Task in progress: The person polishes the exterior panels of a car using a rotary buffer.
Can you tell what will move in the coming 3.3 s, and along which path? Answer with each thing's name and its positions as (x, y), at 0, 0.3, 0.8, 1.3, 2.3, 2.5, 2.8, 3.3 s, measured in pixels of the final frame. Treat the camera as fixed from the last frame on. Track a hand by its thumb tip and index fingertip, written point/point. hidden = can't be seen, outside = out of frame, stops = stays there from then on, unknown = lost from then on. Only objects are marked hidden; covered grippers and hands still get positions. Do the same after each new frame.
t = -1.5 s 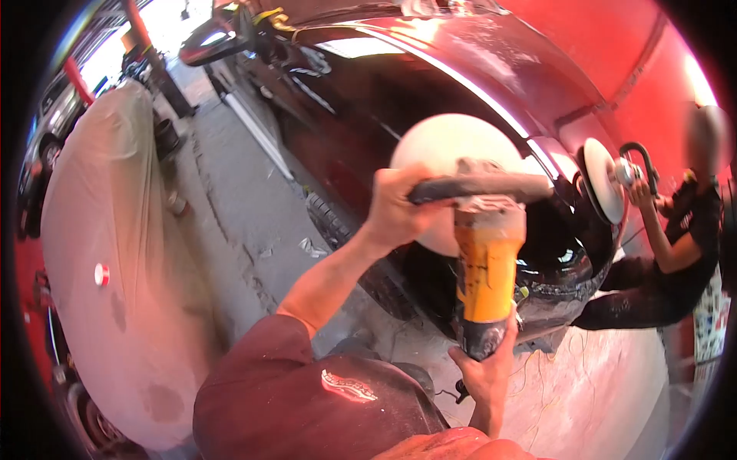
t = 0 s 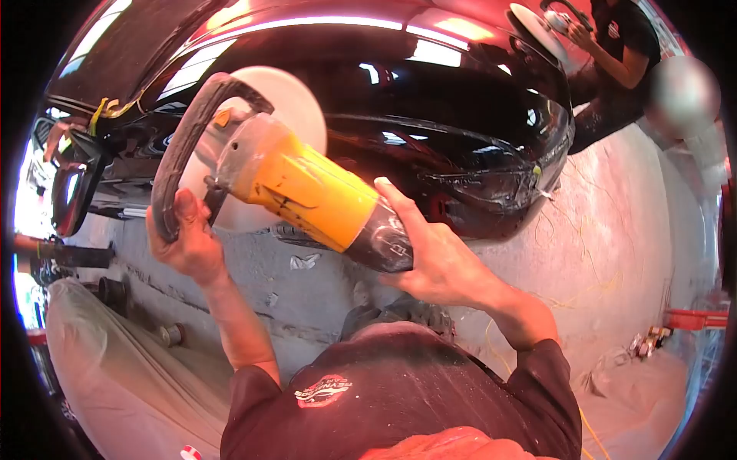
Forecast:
yellow rotary buffer with white pad: (271, 170) (370, 199) (471, 226) (216, 219) (152, 194) (125, 187) (139, 214) (250, 207)
left hand: (181, 188)/(181, 198) (287, 206)/(273, 209) (440, 258)/(435, 252) (177, 249)/(166, 250) (122, 222)/(117, 229) (98, 210)/(95, 214) (106, 238)/(102, 232) (192, 227)/(176, 216)
right hand: (388, 279)/(387, 180) (448, 311)/(465, 229) (495, 342)/(527, 283) (295, 321)/(307, 249) (227, 276)/(221, 197) (185, 262)/(176, 190) (189, 301)/(201, 239) (287, 336)/(331, 290)

